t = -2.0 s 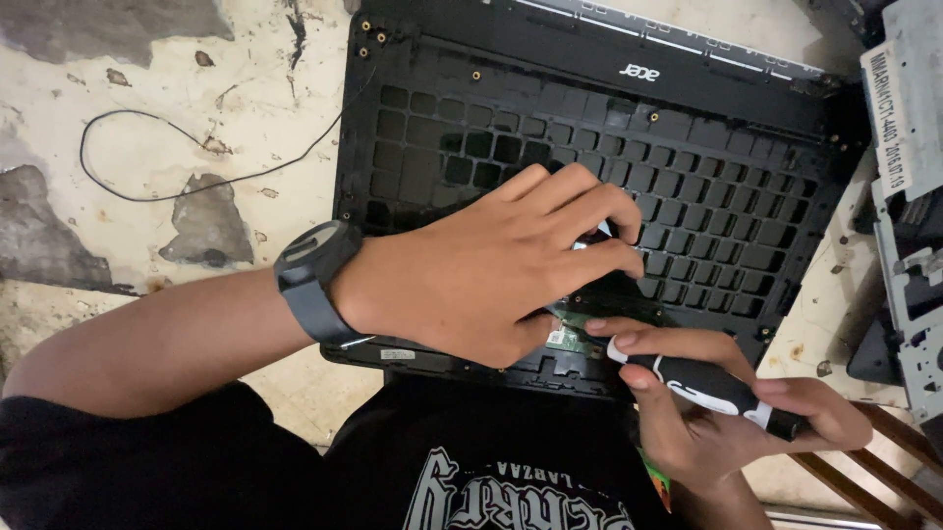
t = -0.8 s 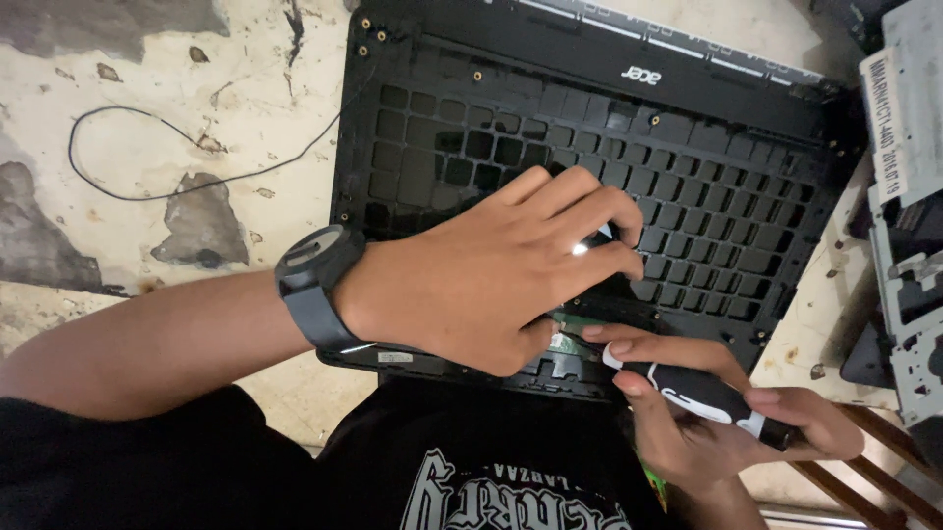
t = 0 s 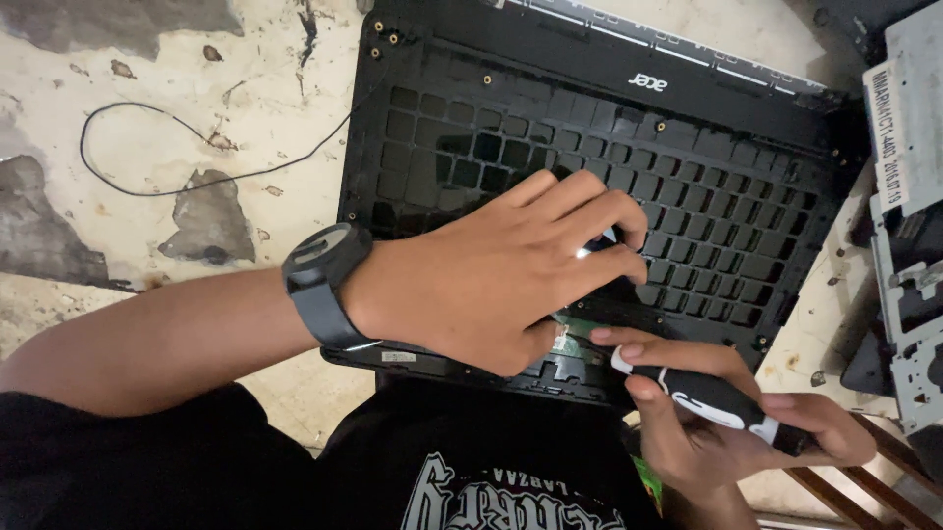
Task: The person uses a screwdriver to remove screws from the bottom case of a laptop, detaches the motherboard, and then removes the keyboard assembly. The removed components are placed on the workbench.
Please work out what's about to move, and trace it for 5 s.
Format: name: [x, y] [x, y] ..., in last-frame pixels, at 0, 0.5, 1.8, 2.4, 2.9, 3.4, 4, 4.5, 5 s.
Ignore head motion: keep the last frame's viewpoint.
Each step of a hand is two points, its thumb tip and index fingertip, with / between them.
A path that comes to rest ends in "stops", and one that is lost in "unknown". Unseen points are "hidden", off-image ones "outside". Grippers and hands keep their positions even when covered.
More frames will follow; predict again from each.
black and white screwdriver: [697, 393] [691, 395] [705, 388] [694, 390] [686, 387] [694, 388] [688, 388] [689, 385] [938, 529]
left hand: [541, 309]/[617, 282] [540, 309]/[613, 282] [544, 308]/[621, 281] [541, 309]/[616, 283] [539, 309]/[616, 278] [541, 307]/[616, 281] [542, 307]/[617, 280] [545, 305]/[620, 278] [699, 329]/[768, 264]
right hand: [624, 367]/[750, 405] [621, 360]/[744, 399] [628, 361]/[763, 400] [625, 364]/[753, 405] [619, 363]/[747, 404] [628, 360]/[754, 407] [625, 360]/[749, 405] [625, 362]/[753, 401] [875, 479]/outside

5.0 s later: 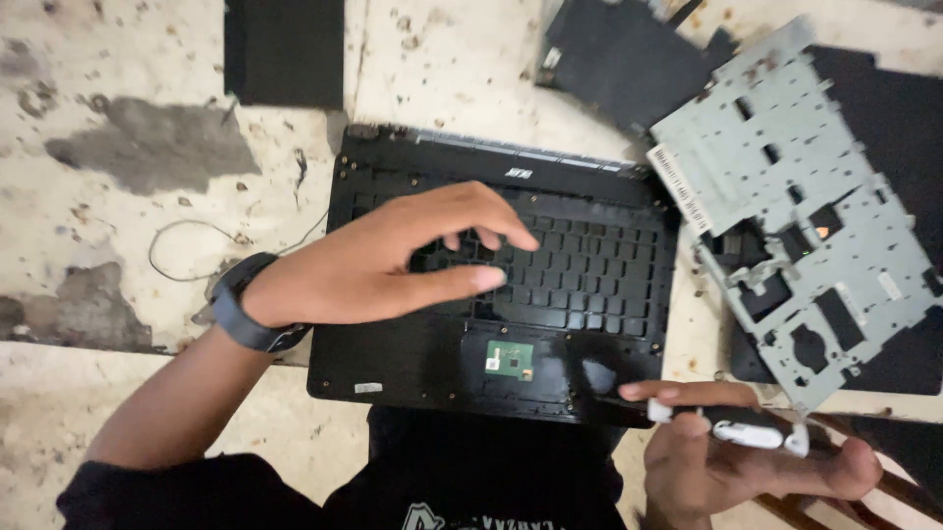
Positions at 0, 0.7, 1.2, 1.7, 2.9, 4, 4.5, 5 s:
black and white screwdriver: [725, 425] [768, 398] [788, 413] [782, 411] hidden hidden hidden [584, 361]
black laptop palmrest frame with touchpad: [494, 291] [498, 299] [475, 379] outside [649, 240] [642, 273] [566, 280] [523, 228]
left hand: [492, 281]/[535, 250] [498, 404]/[596, 389] outside/[536, 514] unknown
right hand: [688, 404]/[834, 427] [786, 375]/[796, 366] [817, 395]/[827, 388] [813, 392]/[820, 384] [825, 352]/[795, 357] [873, 364]/[847, 353] [774, 328]/[740, 312] [531, 385]/[533, 344]

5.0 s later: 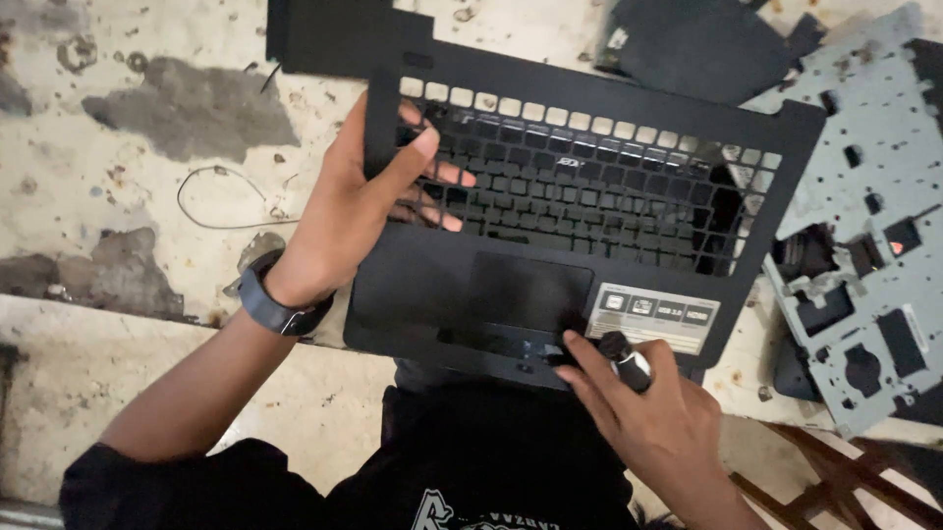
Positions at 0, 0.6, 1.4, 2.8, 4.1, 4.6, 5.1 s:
black and white screwdriver: [622, 358] [607, 347] [536, 341] [632, 338] [521, 347] [540, 296] [606, 296]
black laptop palmrest frame with touchpad: [567, 213] [555, 208] [550, 212] [546, 210] [544, 202] [545, 203] [548, 195]
left hand: [430, 143]/[425, 129] [420, 141]/[414, 132] stops
right hand: [563, 377]/[569, 335] [550, 352]/[551, 322] [570, 319]/[493, 314] [563, 351]/[577, 308] [513, 344]/[514, 343] [519, 336]/[497, 285] [518, 343]/[555, 267]

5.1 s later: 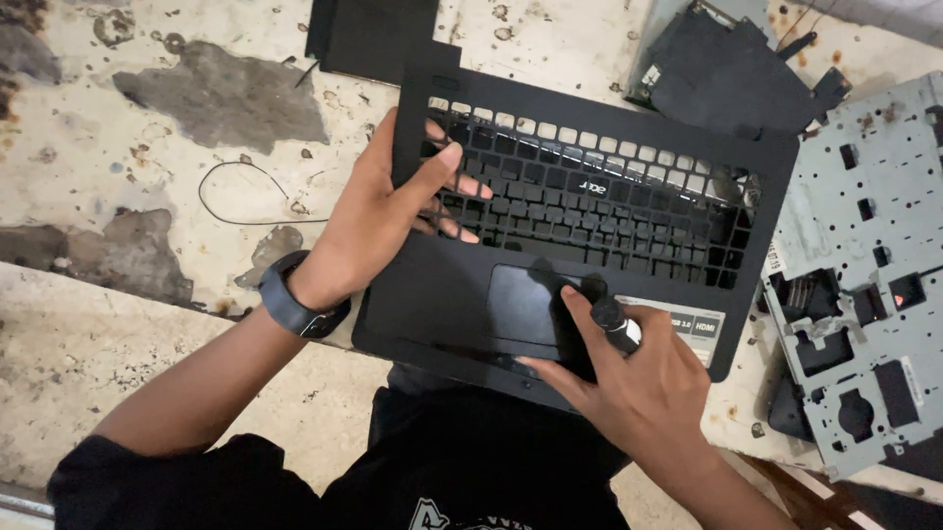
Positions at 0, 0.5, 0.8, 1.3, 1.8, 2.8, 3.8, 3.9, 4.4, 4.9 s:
black and white screwdriver: [616, 324] [631, 380] [613, 391] [574, 377] [515, 370] [549, 318] [623, 371] [623, 378] [597, 383] [559, 375]
right hand: [523, 361]/[569, 290] [573, 348]/[628, 357] [583, 348]/[568, 348] [605, 360]/[533, 337] [559, 353]/[488, 333] [523, 352]/[537, 317] [576, 356]/[576, 342] [566, 360]/[593, 351] [605, 349]/[557, 344] [553, 351]/[522, 344]

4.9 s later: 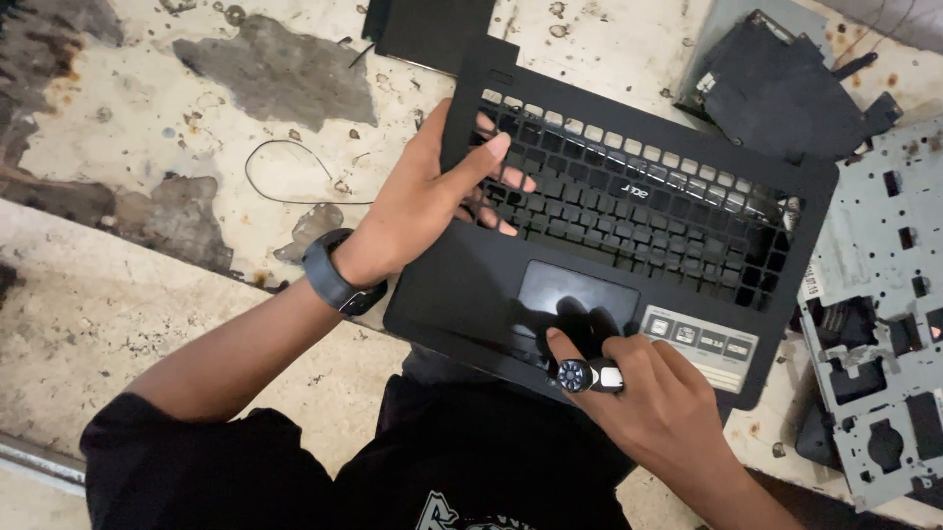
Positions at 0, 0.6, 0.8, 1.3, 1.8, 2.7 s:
black and white screwdriver: [586, 375] [566, 341] [574, 313] [630, 323] [678, 346] [658, 392]
right hand: [581, 352]/[552, 342] [546, 350]/[529, 308] [539, 348]/[551, 311] [546, 361]/[585, 284] [574, 374]/[630, 303] [592, 363]/[607, 351]

